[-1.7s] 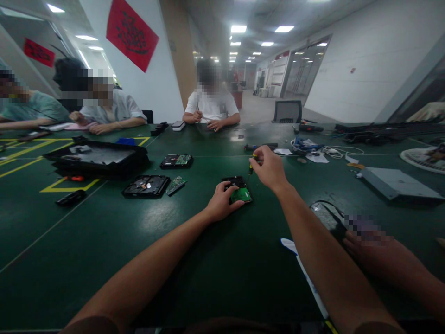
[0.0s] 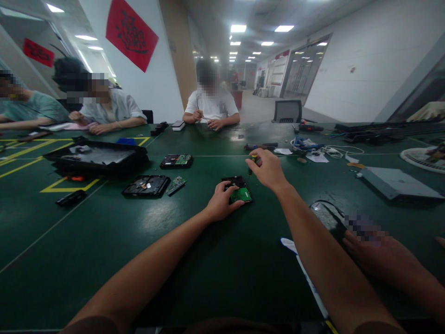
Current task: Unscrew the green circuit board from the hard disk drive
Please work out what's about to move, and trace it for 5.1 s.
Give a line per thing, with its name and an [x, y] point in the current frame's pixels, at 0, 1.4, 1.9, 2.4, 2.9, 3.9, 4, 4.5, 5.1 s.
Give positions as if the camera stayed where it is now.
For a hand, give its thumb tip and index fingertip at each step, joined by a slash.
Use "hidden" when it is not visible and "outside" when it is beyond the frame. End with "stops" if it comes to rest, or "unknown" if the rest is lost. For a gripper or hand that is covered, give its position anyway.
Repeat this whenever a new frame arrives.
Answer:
right hand: [249, 160]/[250, 155] [249, 161]/[250, 163] [249, 157]/[247, 165] [247, 160]/[249, 162] [248, 164]/[250, 160] [248, 161]/[250, 164] [246, 160]/[249, 166] [250, 159]/[251, 164] [245, 163]/[249, 162]

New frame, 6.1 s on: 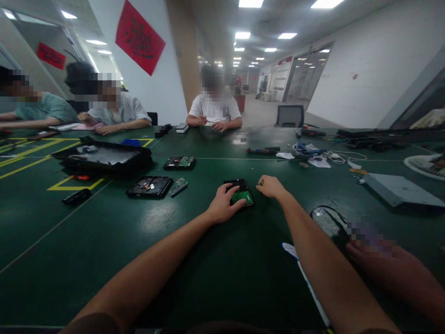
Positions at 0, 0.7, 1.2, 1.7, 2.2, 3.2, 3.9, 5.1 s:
black and yellow screwdriver: [261, 183] [265, 184] [268, 185] [260, 184] [257, 186] [253, 187] [250, 191] [253, 157]
hard disk drive with green circuit board: [239, 194] [239, 204] [242, 209] [244, 215] [242, 214] [242, 217] [243, 216] [248, 216]
left hand: [243, 199]/[239, 186] [224, 200]/[224, 192] [239, 224]/[235, 190] [239, 234]/[236, 202] [238, 233]/[235, 199] [240, 195]/[239, 195] [248, 212]/[242, 200] [237, 238]/[240, 197]
right hand: [258, 186]/[260, 185] [260, 189]/[263, 189] [266, 190]/[267, 191] [257, 190]/[255, 189] [256, 195]/[255, 195] [249, 194]/[248, 193] [248, 198]/[245, 197] [247, 157]/[251, 151]

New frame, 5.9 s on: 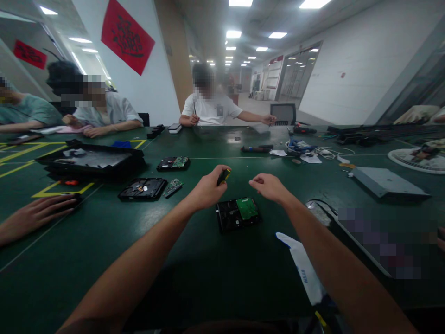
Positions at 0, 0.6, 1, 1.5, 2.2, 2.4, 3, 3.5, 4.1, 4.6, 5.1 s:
black and yellow screwdriver: [223, 176] [230, 205] [231, 209] [231, 209] [230, 209] [231, 210] [232, 212] [233, 213] [235, 216] [237, 162] [234, 169]
left hand: [225, 184]/[231, 170] [238, 222]/[235, 206] [235, 233]/[233, 207] [237, 232]/[233, 206] [235, 232]/[228, 209] [237, 230]/[228, 209] [248, 227]/[234, 210] [248, 236]/[230, 215] [251, 235]/[232, 212] [245, 162]/[242, 154] [239, 169]/[236, 158]
right hand: [250, 181]/[252, 184] [250, 196]/[252, 201] [247, 203]/[251, 201] [247, 204]/[252, 199] [244, 204]/[253, 202] [243, 203]/[253, 202] [246, 199]/[254, 197] stops

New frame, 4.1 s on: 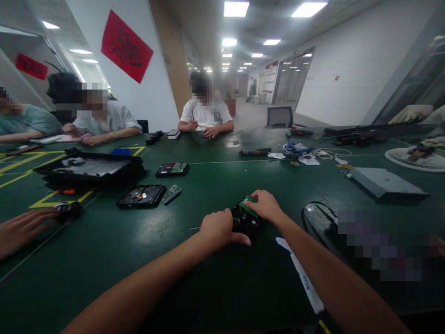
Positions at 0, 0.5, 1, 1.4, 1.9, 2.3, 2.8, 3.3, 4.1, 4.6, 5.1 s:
black and yellow screwdriver: [234, 221] [234, 166] [232, 173] [233, 174] [234, 174] [238, 175] [241, 177] [245, 177] stops
left hand: [250, 240]/[231, 217] [242, 166]/[239, 159] [237, 173]/[234, 163] [238, 175]/[236, 164] [238, 176]/[237, 164] [241, 178]/[241, 165] [247, 181]/[246, 166] [250, 181]/[250, 167] [248, 180]/[251, 164] [252, 181]/[251, 166] [247, 179]/[251, 162]

